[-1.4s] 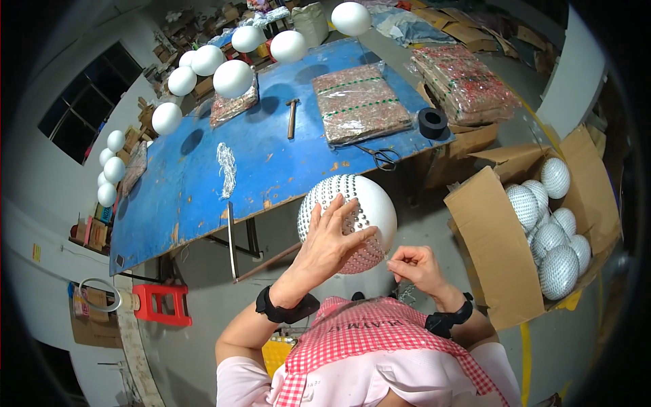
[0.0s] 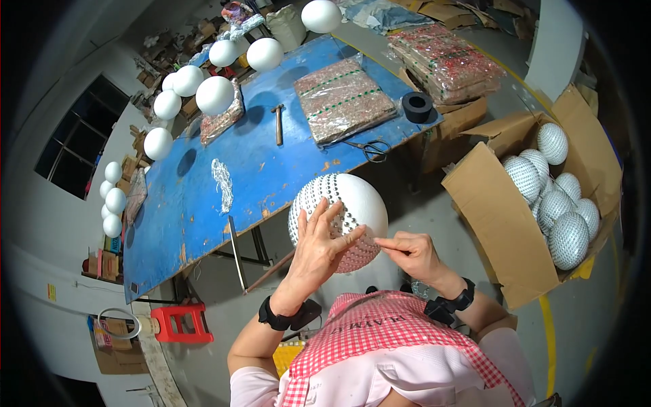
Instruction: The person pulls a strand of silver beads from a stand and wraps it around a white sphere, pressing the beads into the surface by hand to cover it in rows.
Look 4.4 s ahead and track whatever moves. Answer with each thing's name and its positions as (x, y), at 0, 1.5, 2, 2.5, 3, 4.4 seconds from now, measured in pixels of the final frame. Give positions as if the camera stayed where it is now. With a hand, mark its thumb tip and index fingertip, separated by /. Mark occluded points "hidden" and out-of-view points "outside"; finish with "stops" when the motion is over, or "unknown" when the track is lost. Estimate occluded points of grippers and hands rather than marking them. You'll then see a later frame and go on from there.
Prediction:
white sphere partly covered in silver beads: (339, 223) (336, 221) (334, 219) (334, 220) (332, 221) (325, 217)
strand of silver beads: (372, 241) (373, 242) (381, 241) (388, 238) (376, 239) (369, 230)
left hand: (346, 246)/(363, 230) (345, 249)/(359, 225) (349, 251)/(364, 232) (346, 248)/(365, 232) (345, 250)/(367, 235) (344, 240)/(354, 220)
right hand: (386, 250)/(378, 241) (378, 243)/(382, 247) (385, 249)/(385, 252) (394, 241)/(398, 238) (385, 237)/(381, 239) (375, 237)/(375, 229)

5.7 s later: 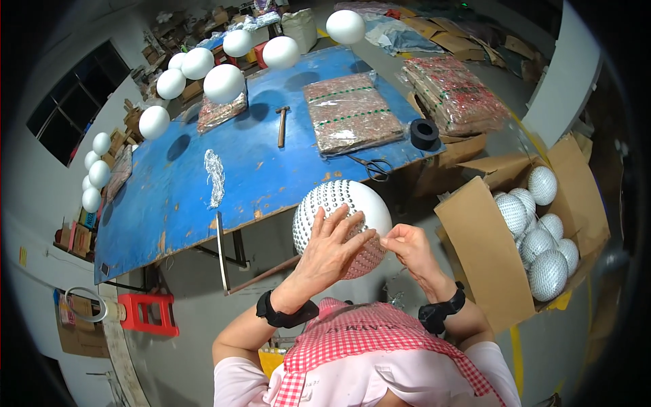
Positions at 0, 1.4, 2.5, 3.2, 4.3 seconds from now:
strand of silver beads: (378, 240) (372, 231) (374, 225) (367, 223) (370, 217)
left hand: (355, 252)/(373, 233) (355, 242)/(370, 225) (346, 240)/(360, 220) (353, 231)/(359, 208) (360, 227)/(362, 203)
right hand: (382, 241)/(384, 243) (381, 239)/(378, 229) (390, 236)/(381, 223) (384, 236)/(374, 223) (383, 229)/(374, 217)

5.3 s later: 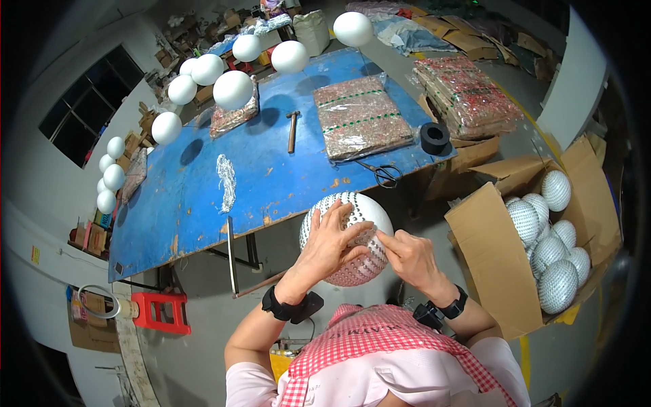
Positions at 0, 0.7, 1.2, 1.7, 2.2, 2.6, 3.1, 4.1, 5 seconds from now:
strand of silver beads: (375, 233) (375, 238) (375, 241) (387, 252) (388, 250) (380, 245) (382, 245) (394, 250) (394, 258)
left hand: (367, 251)/(369, 225) (367, 252)/(372, 230) (361, 251)/(373, 233) (363, 253)/(373, 229) (361, 252)/(374, 232) (364, 252)/(373, 234) (369, 256)/(376, 236) stops
right hand: (388, 248)/(379, 234) (387, 247)/(383, 241) (381, 243)/(386, 250) (392, 256)/(394, 260) (395, 257)/(396, 253) (394, 259)/(386, 244) (396, 259)/(388, 245) (402, 258)/(400, 257) (401, 260)/(398, 269)

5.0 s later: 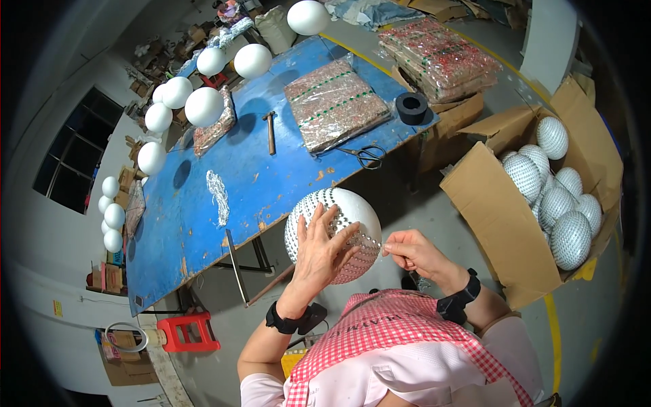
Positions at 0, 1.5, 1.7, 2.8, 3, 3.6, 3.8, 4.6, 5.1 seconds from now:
strand of silver beads: (378, 245) (372, 244) (371, 246) (371, 246) (376, 250) (374, 250) (370, 251) (375, 253) (367, 255)
left hand: (355, 250)/(357, 226) (362, 257)/(361, 232) (361, 257)/(360, 234) (348, 257)/(362, 234) (361, 260)/(370, 235) (361, 262)/(368, 239) (359, 262)/(367, 232) (355, 262)/(366, 232) (363, 267)/(356, 223)
right hand: (387, 246)/(386, 256) (375, 245)/(379, 252) (375, 248)/(380, 253) (376, 247)/(381, 255) (377, 248)/(382, 257) (378, 249)/(383, 256) (375, 251)/(385, 258) (375, 252)/(380, 259) (372, 256)/(381, 262)

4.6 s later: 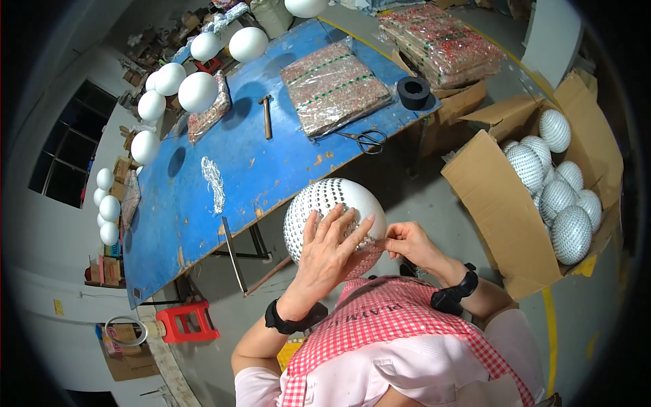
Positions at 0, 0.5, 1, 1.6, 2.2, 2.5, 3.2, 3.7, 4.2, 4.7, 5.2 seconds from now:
white sphere partly covered in silver beads: (336, 229) (330, 232) (330, 236) (326, 239) (328, 235) (327, 235) (323, 237) (322, 238) (320, 238) (317, 240) (312, 240)
strand of silver beads: (378, 243) (371, 245) (368, 248) (359, 245) (369, 245) (364, 244) (356, 235) (361, 241) (359, 239) (355, 237) (348, 231)
left hand: (358, 253)/(370, 222) (366, 259)/(360, 213) (359, 260)/(361, 223) (349, 263)/(352, 229) (353, 262)/(356, 237) (350, 263)/(352, 235) (334, 250)/(346, 230) (339, 251)/(352, 233) (337, 249)/(349, 231) (338, 248)/(342, 223) (333, 244)/(338, 219)
right hand: (378, 242)/(383, 249) (376, 246)/(385, 253) (372, 249)/(380, 253) (362, 247)/(369, 251) (376, 252)/(377, 247) (374, 251)/(370, 241) (375, 252)/(361, 235) (377, 252)/(368, 238) (373, 251)/(366, 236) (372, 251)/(361, 235) (366, 247)/(350, 234)

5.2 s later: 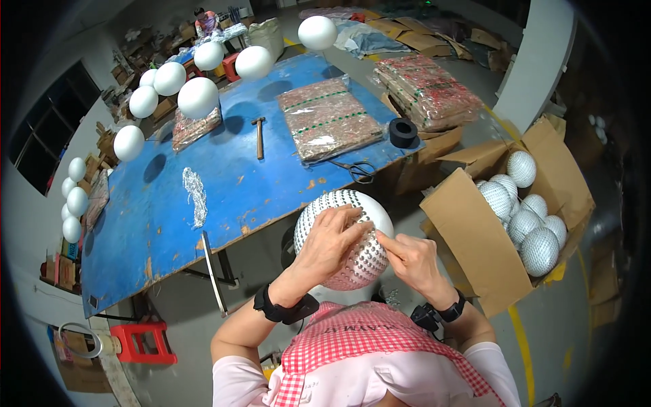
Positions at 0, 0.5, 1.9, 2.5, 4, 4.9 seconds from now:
strand of silver beads: (374, 234) (381, 239) (385, 254) (384, 251) (392, 261) (389, 255)
left hand: (363, 244)/(370, 221) (366, 252)/(378, 232) (360, 268)/(375, 243) (367, 269)/(384, 245) (378, 275)/(384, 255) (379, 273)/(386, 253)
right hand: (388, 249)/(378, 236) (392, 250)/(386, 240) (390, 254)/(393, 257) (390, 254)/(392, 252) (398, 265)/(394, 265) (395, 258)/(394, 254)

